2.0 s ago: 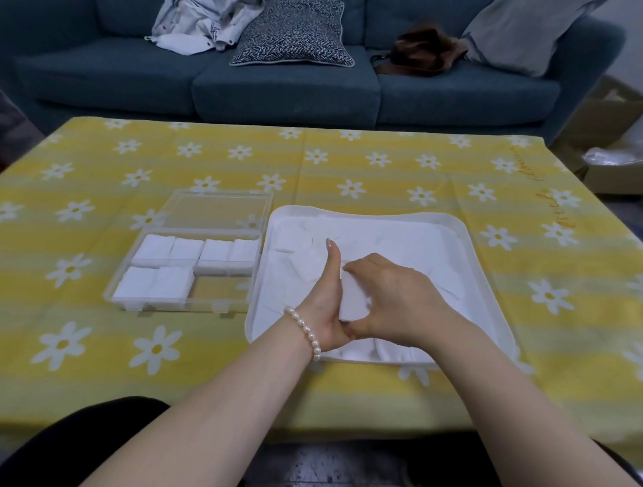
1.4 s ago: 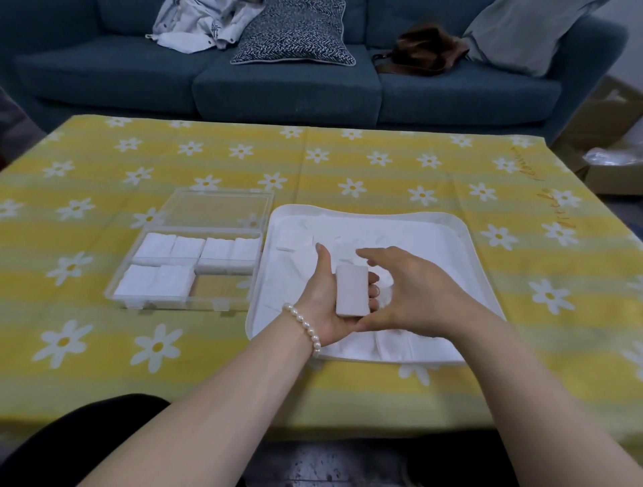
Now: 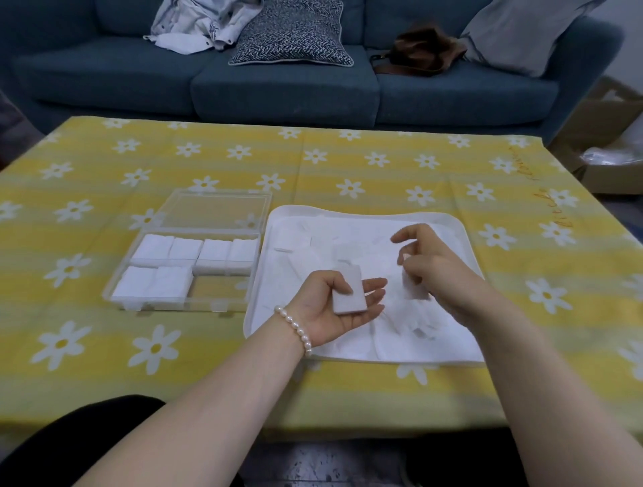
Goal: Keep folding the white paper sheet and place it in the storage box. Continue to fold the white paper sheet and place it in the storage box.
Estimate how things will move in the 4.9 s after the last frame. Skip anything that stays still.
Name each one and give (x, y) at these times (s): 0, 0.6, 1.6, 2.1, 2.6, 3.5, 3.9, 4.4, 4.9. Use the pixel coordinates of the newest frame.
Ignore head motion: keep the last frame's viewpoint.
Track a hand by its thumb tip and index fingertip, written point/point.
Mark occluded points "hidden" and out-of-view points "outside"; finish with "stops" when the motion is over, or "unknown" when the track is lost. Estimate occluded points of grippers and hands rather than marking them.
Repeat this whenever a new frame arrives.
stack of white paper sheets: (349, 289) (361, 276) (318, 276) (216, 266) (204, 289) stops
white paper sheet: (414, 283) (361, 272) hidden hidden hidden hidden hidden hidden hidden
left hand: (351, 296)/(379, 287) (368, 277)/(382, 265) (317, 277)/(328, 275) (186, 258)/(182, 258) (193, 283)/(189, 276) (273, 278)/(273, 277) (331, 285)/(335, 276) (326, 271)/(334, 262) (348, 262)/(334, 244)
right hand: (405, 265)/(389, 242) (365, 269)/(378, 261) (324, 273)/(333, 282) (226, 265)/(233, 270) (225, 282)/(222, 284) (361, 290)/(362, 285) (395, 294)/(406, 280) (393, 303)/(396, 277) (408, 306)/(393, 283)

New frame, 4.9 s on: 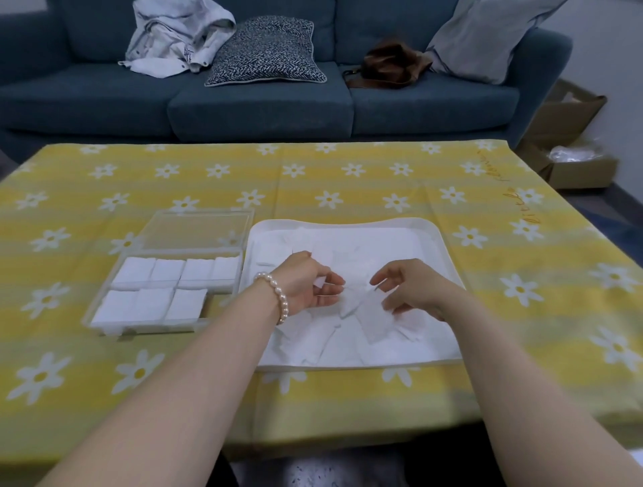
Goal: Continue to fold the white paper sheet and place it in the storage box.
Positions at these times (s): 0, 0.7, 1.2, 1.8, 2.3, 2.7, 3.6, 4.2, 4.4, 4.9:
stack of white paper sheets: (320, 283) (333, 279) (338, 278) (333, 277) (328, 264) (339, 267) (342, 266) (348, 292) (350, 299) (343, 296)
small bunch of white paper sheets: (376, 315) (378, 261) (387, 252) (349, 272) (364, 246) (342, 263) hidden hidden hidden hidden
left hand: (328, 272)/(315, 255) (332, 264)/(346, 266) (340, 255)/(352, 268) (329, 232)/(352, 245) (322, 240)/(344, 241) (305, 218)/(369, 248) (337, 243)/(343, 240) (331, 233)/(380, 276) (336, 235)/(380, 287) (323, 233)/(380, 269)
right hand: (390, 310)/(374, 289) (376, 268)/(377, 257) (382, 248)/(385, 249) (343, 273)/(349, 271) (367, 250)/(368, 245) (346, 262)/(368, 267) (368, 253)/(366, 269) (356, 279)/(368, 282) (348, 283)/(358, 287) (331, 325)/(325, 249)

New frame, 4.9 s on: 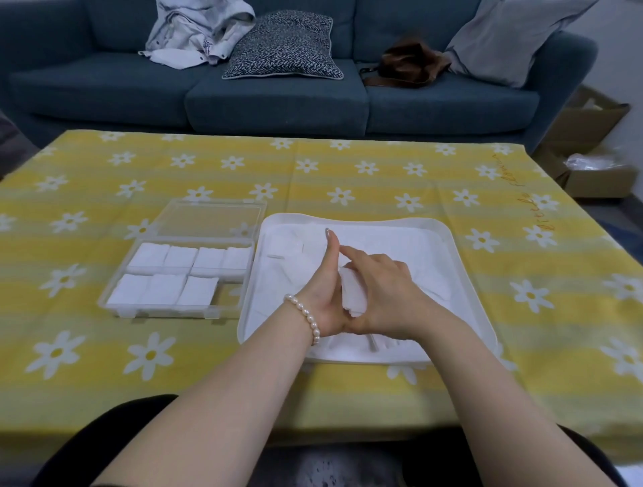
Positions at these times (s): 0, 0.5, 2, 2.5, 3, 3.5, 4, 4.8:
left hand: (336, 227)/(391, 267) (350, 230)/(397, 275) (324, 216)/(399, 291) (337, 220)/(395, 299) (340, 221)/(391, 284) (350, 254)/(394, 276) (353, 258)/(392, 272) (335, 245)/(396, 278)
right hand: (340, 319)/(337, 244) (336, 319)/(342, 270) (365, 264)/(330, 259) (364, 258)/(338, 242) (375, 254)/(364, 227) (347, 322)/(352, 257) (347, 324)/(352, 277) (347, 323)/(351, 271)

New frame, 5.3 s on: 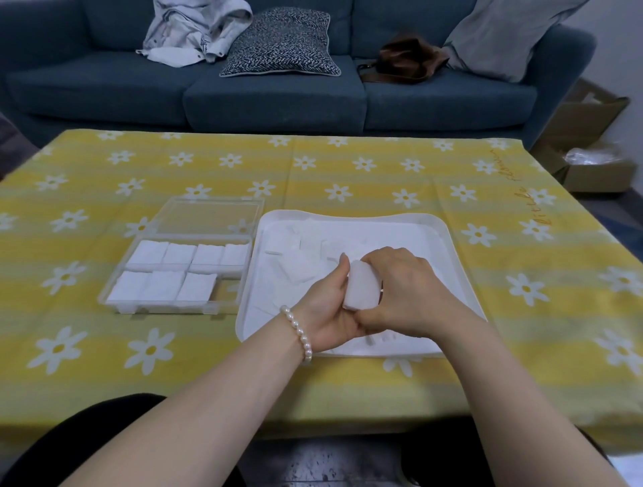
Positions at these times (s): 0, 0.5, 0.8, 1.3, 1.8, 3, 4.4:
stack of white paper sheets: (362, 286) (357, 285) (344, 283) (350, 288) (349, 290) (356, 290) (366, 294)
white paper sheet: hidden hidden (412, 310) (412, 310) (411, 281) hidden hidden
left hand: (343, 255)/(387, 274) (329, 241)/(387, 279) (357, 272)/(373, 270) (361, 288)/(375, 281) (361, 290)/(374, 282) (335, 244)/(387, 275) (340, 236)/(401, 287)
right hand: (353, 309)/(360, 273) (349, 291)/(360, 244) (415, 252)/(404, 252) (413, 315)/(421, 290) (410, 287)/(412, 262) (347, 319)/(348, 254) (362, 314)/(362, 252)

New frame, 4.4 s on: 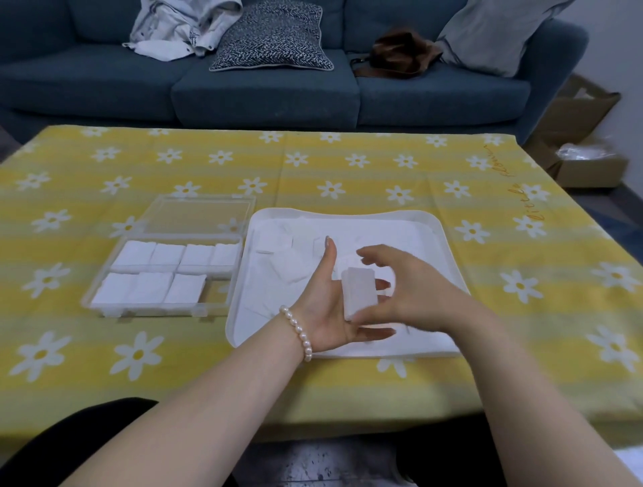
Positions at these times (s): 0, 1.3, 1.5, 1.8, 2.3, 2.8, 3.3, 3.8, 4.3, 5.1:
stack of white paper sheets: (359, 294) (354, 294) (353, 297) (349, 295) (352, 301) (344, 286) (355, 276) (354, 283) (355, 296) (350, 283)
white paper sheet: hidden hidden hidden hidden hidden (381, 260) (357, 266) hidden hidden hidden
left hand: (332, 235)/(395, 287) (336, 236)/(391, 271) (334, 235)/(394, 275) (340, 240)/(370, 282) (364, 292)/(367, 288) (353, 275)/(360, 270) (334, 237)/(374, 254) (362, 267)/(373, 269) (367, 289)/(381, 277) (328, 228)/(382, 254)
right hand: (354, 314)/(354, 252) (346, 325)/(343, 270) (345, 323)/(346, 273) (380, 288)/(385, 242) (431, 276)/(427, 254) (379, 260)/(377, 254) (362, 264)/(375, 260) (410, 245)/(410, 249) (426, 285)/(430, 264) (338, 277)/(368, 257)

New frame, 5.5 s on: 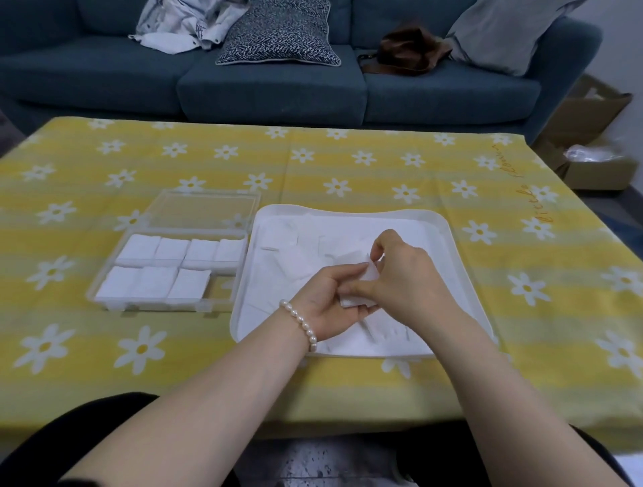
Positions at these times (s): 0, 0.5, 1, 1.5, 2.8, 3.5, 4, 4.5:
stack of white paper sheets: (358, 286) (361, 279) (357, 285) (353, 288) (361, 278) (362, 273) (356, 286) (351, 303)
left hand: (369, 270)/(383, 268) (355, 232)/(389, 261) (380, 279)/(393, 273) (381, 291)/(388, 275) (379, 314)/(399, 286) (373, 321)/(403, 291) (375, 297)/(390, 284) (374, 296)/(386, 290)
right hand: (340, 285)/(372, 259) (370, 280)/(384, 271) (352, 323)/(347, 227) (343, 310)/(338, 236) (343, 267)/(385, 222) (350, 272)/(375, 227) (349, 323)/(350, 244) (338, 325)/(339, 274)

